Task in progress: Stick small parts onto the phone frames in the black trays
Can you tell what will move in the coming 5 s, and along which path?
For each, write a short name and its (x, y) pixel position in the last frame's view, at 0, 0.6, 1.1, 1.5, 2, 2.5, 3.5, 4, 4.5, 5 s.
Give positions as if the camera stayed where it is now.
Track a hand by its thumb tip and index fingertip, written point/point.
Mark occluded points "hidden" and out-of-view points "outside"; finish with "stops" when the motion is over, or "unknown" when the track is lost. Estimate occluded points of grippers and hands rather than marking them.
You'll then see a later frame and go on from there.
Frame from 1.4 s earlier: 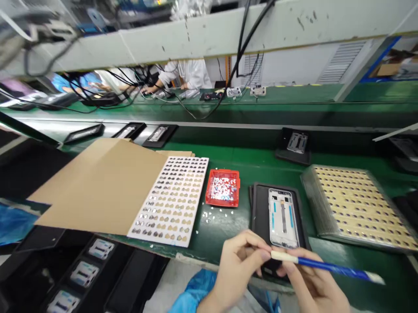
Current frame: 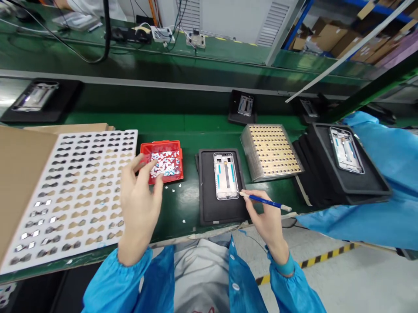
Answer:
blue pick-up pen with cream tips: (265, 201) (250, 197) (273, 190) (187, 187) (49, 236) (137, 204) (240, 144) (237, 143) (234, 154) (294, 158)
left hand: (160, 173)/(162, 164) (224, 202)/(234, 192) (229, 207)/(236, 194) (189, 222)/(198, 205) (33, 268)/(51, 255) (102, 235)/(110, 236) (161, 158)/(165, 161) (163, 158)/(167, 159) (182, 180)/(185, 188) (198, 199)/(198, 185)
right hand: (247, 196)/(243, 193) (241, 194)/(236, 195) (248, 189)/(250, 188) (153, 200)/(142, 198) (52, 238)/(45, 243) (107, 225)/(127, 217) (228, 149)/(227, 149) (229, 151)/(226, 150) (230, 157)/(227, 155) (266, 157)/(263, 155)

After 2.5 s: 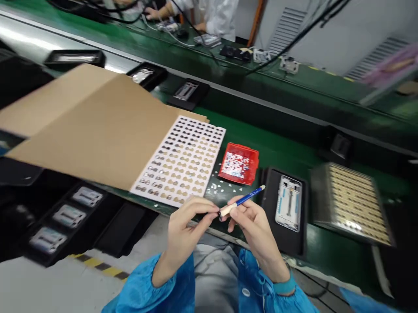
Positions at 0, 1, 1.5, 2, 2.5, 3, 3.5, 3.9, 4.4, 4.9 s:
blue pick-up pen with cream tips: (243, 200) (319, 184) (311, 180) (302, 188) (400, 233) (387, 206) (409, 250) (361, 294) (350, 296) (353, 299)
black tray with phone frame: (286, 209) (286, 209) (286, 209) (286, 209) (283, 213) (300, 142) (318, 137) stops
left hand: (212, 209)/(218, 213) (251, 168)/(249, 170) (250, 167)/(250, 168) (264, 194)/(260, 200) (258, 214)/(258, 201) (292, 137)/(278, 139) (342, 202)/(331, 201) (317, 241)/(299, 236) (305, 257)/(294, 252) (311, 251)/(294, 249)
right hand: (227, 206)/(225, 204) (302, 183)/(299, 182) (298, 183)/(294, 180) (297, 189)/(292, 185) (356, 212)/(345, 207) (361, 206)/(357, 206) (375, 229)/(357, 222) (317, 251)/(321, 249) (314, 266)/(318, 264) (317, 264)/(317, 261)

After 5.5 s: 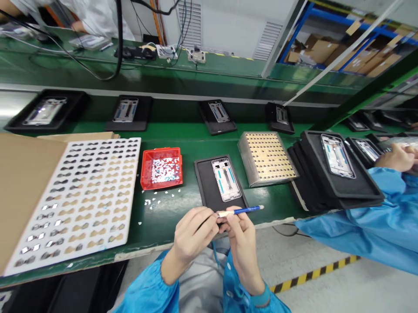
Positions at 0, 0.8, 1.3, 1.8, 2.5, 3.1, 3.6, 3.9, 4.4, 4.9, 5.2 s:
blue pick-up pen with cream tips: (240, 210) (262, 202) (203, 127) (170, 109) (231, 122) (274, 207) (246, 205) (243, 206) (248, 201) (155, 152) (91, 135)
black tray with phone frame: (129, 112) (129, 112) (133, 104) (139, 104) (180, 113) (220, 195) (213, 183) stops
left hand: (213, 215)/(220, 222) (151, 132)/(154, 135) (126, 106)/(121, 109) (134, 107)/(131, 110) (168, 129)/(163, 122) (207, 209)/(201, 201) (215, 221)/(224, 212) (216, 221)/(225, 211) (221, 226)/(228, 210) unknown
right hand: (227, 211)/(225, 208) (243, 204)/(242, 201) (185, 131)/(186, 134) (157, 113)/(159, 113) (210, 127)/(214, 130) (250, 208)/(249, 208) (234, 207)/(228, 206) (233, 207)/(228, 206) (234, 203)/(230, 204) (119, 186)/(118, 181) (90, 153)/(91, 151)

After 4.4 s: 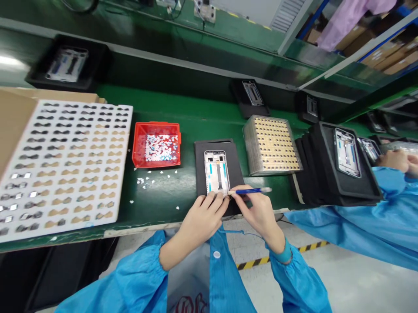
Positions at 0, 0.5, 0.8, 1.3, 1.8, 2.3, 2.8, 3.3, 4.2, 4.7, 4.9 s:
blue pick-up pen with cream tips: (250, 190) (151, 121) (64, 93) (83, 95) (230, 137) (231, 143) (232, 153) (264, 180) hidden hidden (90, 75)
black tray with phone frame: (219, 176) (219, 176) (219, 176) (219, 176) (219, 176) (219, 176) (219, 176) (218, 180) (228, 91) (227, 84) (227, 84)
right hand: (235, 191)/(231, 192) (100, 161)/(99, 154) (66, 117)/(66, 114) (42, 112)/(70, 116) (218, 143)/(218, 144) (220, 149)/(217, 149) (220, 153)/(215, 152) (244, 180)/(243, 178) unknown

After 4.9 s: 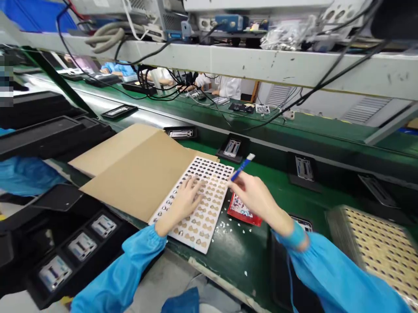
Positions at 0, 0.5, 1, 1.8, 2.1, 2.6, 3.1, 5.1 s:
blue pick-up pen with cream tips: (242, 168) (209, 159) (265, 212) (320, 221) (316, 222) (319, 221) (310, 228) outside
black tray with phone frame: (233, 148) (233, 148) (233, 148) (233, 148) (233, 148) (233, 148) (233, 148) (282, 260)
left hand: (199, 189)/(204, 181) (199, 194)/(203, 182) (233, 222)/(239, 221) (246, 208)/(250, 206) (248, 207)/(252, 205) (248, 208)/(253, 207) (250, 209)/(255, 209) (268, 254)/(268, 224)
right hand: (228, 182)/(226, 182) (205, 169)/(204, 169) (252, 216)/(251, 219) (308, 223)/(303, 221) (307, 224)/(300, 221) (306, 223)/(300, 222) (303, 229)/(296, 225) (400, 252)/(395, 251)

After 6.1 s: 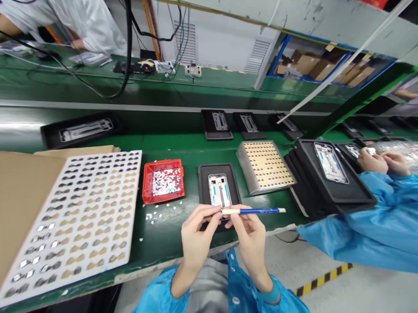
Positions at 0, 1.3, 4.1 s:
blue pick-up pen with cream tips: (253, 211) (243, 211) hidden
left hand: (220, 210)/(222, 210) (198, 207)/(202, 208) (67, 161)/(68, 155)

